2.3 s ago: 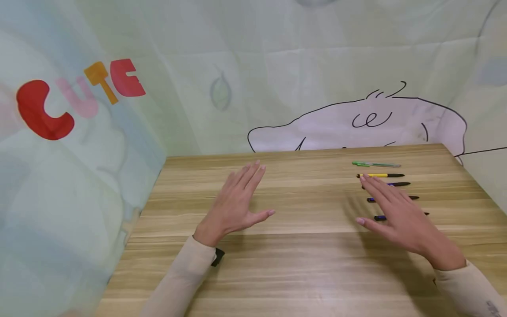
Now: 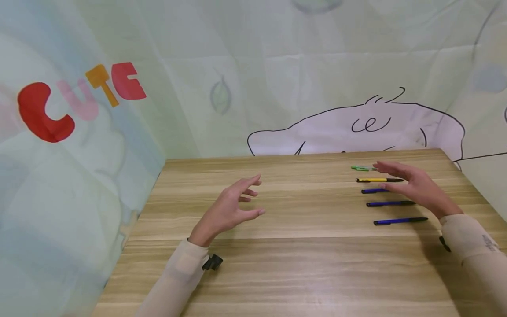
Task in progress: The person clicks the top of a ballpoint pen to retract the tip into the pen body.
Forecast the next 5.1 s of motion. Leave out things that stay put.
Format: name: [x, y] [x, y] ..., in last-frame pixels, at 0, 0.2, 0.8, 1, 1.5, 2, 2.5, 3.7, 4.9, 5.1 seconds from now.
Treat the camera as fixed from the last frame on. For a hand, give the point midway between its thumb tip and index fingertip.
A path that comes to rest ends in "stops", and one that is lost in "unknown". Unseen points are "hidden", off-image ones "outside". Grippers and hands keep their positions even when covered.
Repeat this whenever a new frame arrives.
right hand: [365, 173] [364, 171] [364, 166] [364, 165] [364, 166] [361, 167] [361, 169] [361, 166] [359, 161] [356, 163]

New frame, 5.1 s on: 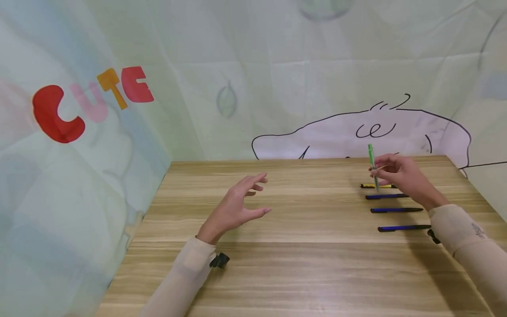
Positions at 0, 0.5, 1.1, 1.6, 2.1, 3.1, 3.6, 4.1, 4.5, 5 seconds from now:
green and clear ballpoint pen: [374, 169] [367, 176] [353, 184] [342, 189] [331, 191] [316, 195] [316, 196] [315, 197] [315, 198] [320, 199]
left hand: [260, 191] [263, 189] [269, 186] [277, 185] [289, 184] [304, 183] [308, 187] [307, 188] [307, 188] [301, 188]
right hand: [361, 168] [352, 173] [339, 181] [329, 186] [318, 188] [303, 192] [302, 193] [301, 192] [301, 193] [306, 196]

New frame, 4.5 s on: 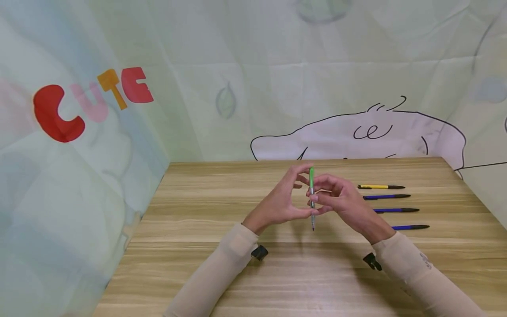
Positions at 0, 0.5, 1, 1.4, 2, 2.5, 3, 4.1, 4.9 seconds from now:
green and clear ballpoint pen: [312, 198] [317, 199] [331, 194] [340, 189] [356, 182] [367, 176] [376, 174] [380, 176] [376, 178]
left hand: [305, 188] [299, 188] [278, 191] [265, 193] [254, 195] [248, 196] [246, 197] stops
right hand: [299, 193] [304, 196] [318, 192] [326, 187] [341, 180] [352, 173] [360, 171] stops

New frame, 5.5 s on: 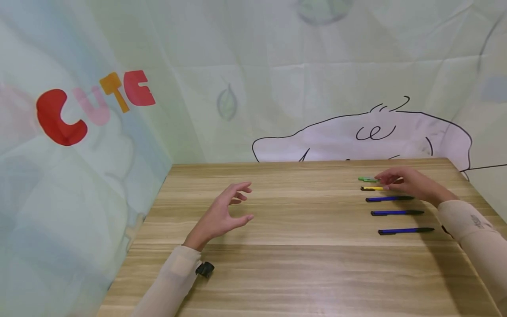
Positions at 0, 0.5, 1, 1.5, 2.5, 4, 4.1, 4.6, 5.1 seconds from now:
yellow and black ballpoint pen: [383, 188] [383, 190] [383, 191] [384, 188] [384, 182] [358, 186] [355, 187] [342, 188] [330, 191]
right hand: [367, 182] [366, 186] [367, 189] [369, 188] [367, 179] [342, 183] [340, 183] [328, 183] [315, 185]

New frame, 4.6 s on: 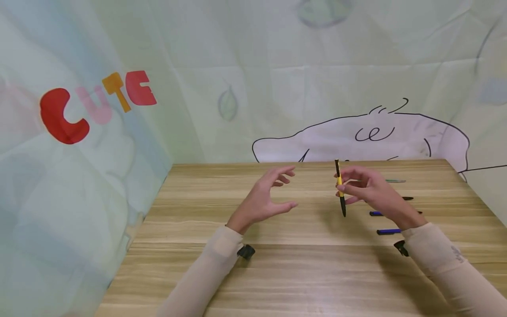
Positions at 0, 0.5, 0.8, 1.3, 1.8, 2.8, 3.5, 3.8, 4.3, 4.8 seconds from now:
yellow and black ballpoint pen: [341, 188] [328, 190] [320, 191] [313, 193] [313, 193] [314, 194] [336, 192] [349, 189] [368, 185] [377, 183]
left hand: [286, 185] [296, 184] [301, 183] [304, 184] [305, 184] [304, 184] [279, 188] [269, 190] [257, 192] [248, 194]
right hand: [327, 183] [314, 185] [307, 186] [300, 189] [300, 188] [301, 189] [321, 190] [334, 189] [352, 185] [361, 183]

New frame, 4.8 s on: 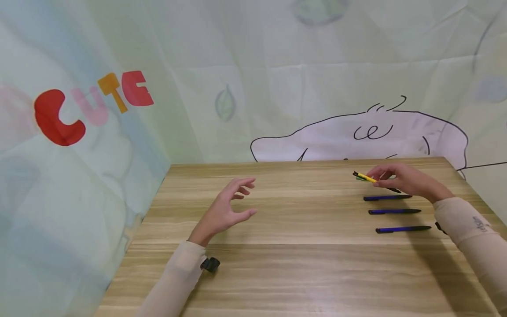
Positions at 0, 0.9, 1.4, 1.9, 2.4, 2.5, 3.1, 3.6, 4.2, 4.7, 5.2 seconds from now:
blue and black ballpoint pen: [387, 197] [387, 197] [387, 197] [387, 197] [387, 197] [387, 197] [384, 198] [381, 193] [373, 188] [362, 188] [351, 189]
left hand: [247, 195] [239, 196] [241, 196] [241, 196] [241, 195] [241, 195] [244, 196] [250, 192] [261, 187] [268, 185] [274, 184]
right hand: [360, 181] [365, 189] [366, 188] [368, 186] [371, 193] [371, 194] [372, 199] [368, 194] [358, 189] [349, 189] [340, 188]

